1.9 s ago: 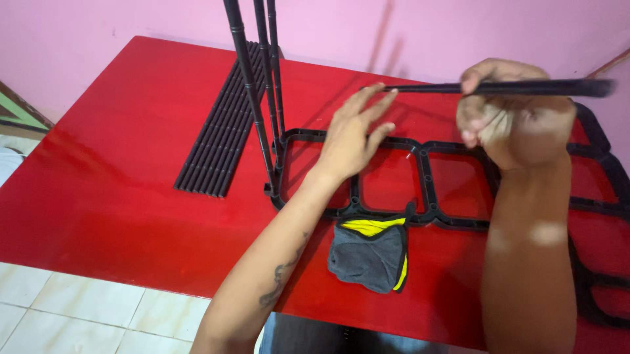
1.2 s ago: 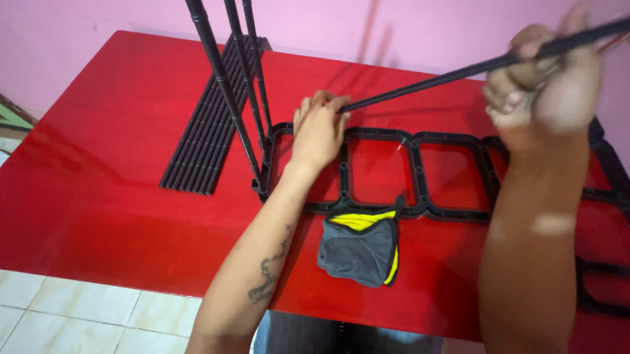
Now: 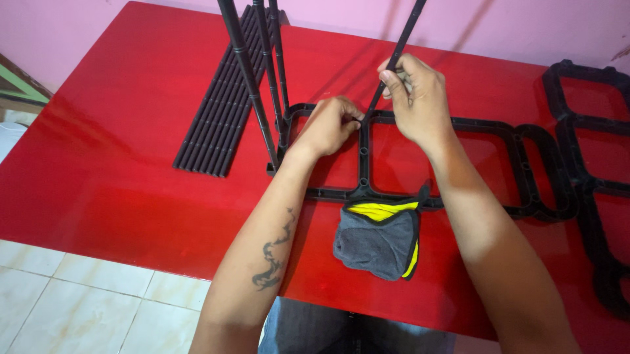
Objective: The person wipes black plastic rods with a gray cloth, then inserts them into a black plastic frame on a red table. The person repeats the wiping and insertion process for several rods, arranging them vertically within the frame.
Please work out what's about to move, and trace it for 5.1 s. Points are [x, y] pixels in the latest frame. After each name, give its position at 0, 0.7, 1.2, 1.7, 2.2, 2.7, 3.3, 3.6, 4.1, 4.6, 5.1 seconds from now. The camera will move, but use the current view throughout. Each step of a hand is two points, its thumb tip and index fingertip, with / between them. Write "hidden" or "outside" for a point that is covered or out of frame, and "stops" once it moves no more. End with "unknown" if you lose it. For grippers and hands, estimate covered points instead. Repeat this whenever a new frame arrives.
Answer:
black plastic rod: [398, 52] [394, 54] [385, 55] [385, 55] [383, 61] [386, 64] [385, 58] [385, 54] [398, 29] [393, 36] [389, 46]
left hand: [356, 125]/[362, 116] [357, 124]/[361, 118] [356, 123]/[360, 118] [356, 123]/[360, 117] [365, 124]/[365, 115] [364, 124]/[367, 113] [367, 122]/[365, 114] [368, 126]/[362, 115] [358, 124]/[357, 118] [363, 121]/[359, 115] [370, 121]/[362, 116]
right hand: [383, 71]/[382, 73] [381, 74]/[381, 74] [373, 78]/[373, 75] [374, 79]/[374, 77] [373, 81]/[372, 77] [375, 85]/[373, 79] [371, 94]/[371, 86] [369, 96]/[369, 90] [371, 110]/[370, 99] [371, 99]/[364, 84] [369, 94]/[366, 93]

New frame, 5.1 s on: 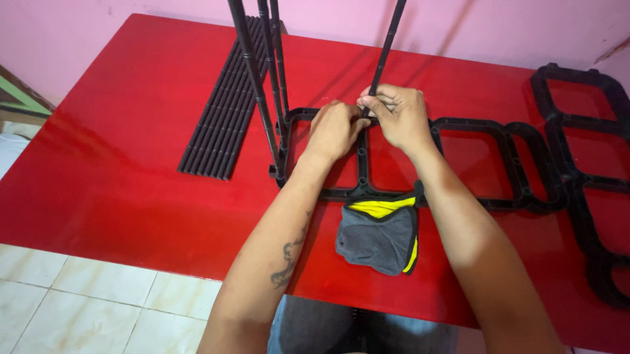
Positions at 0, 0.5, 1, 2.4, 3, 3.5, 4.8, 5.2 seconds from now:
black plastic rod: [385, 51] [390, 40] [390, 43] [389, 72] stops
gray and yellow cloth: [378, 235] [378, 235] [378, 235] [378, 236] [433, 104] [431, 107] [498, 231] [475, 258]
left hand: [367, 123]/[360, 119] [373, 124]/[359, 122] [369, 121]/[361, 121] [364, 122]/[359, 116] [376, 92]/[370, 88] [406, 114]/[411, 86] [439, 230]/[454, 189] [432, 243]/[439, 202]
right hand: [366, 98]/[364, 97] [367, 92]/[364, 79] [368, 91]/[367, 88] [372, 215]/[371, 187] [451, 91]/[451, 63] [465, 66]/[466, 55] [585, 229]/[609, 207] [570, 241]/[580, 227]

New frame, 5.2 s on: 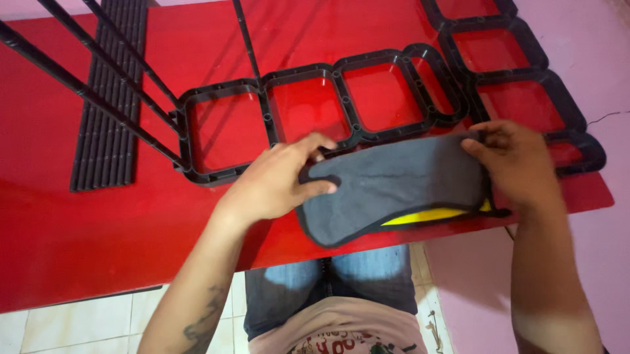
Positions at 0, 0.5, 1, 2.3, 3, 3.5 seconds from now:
gray and yellow cloth: [396, 187] [378, 192] [385, 184] [358, 192] [363, 199] [363, 195]
left hand: [337, 189]/[335, 148] [321, 236]/[338, 192] [384, 219]/[394, 176] [395, 206]/[397, 155] [384, 170]/[394, 164] [414, 204]/[412, 177]
right hand: [469, 145]/[476, 130] [403, 243]/[396, 180] [391, 216]/[406, 165] [405, 190]/[424, 165] [421, 222]/[417, 204] [422, 213]/[446, 199]

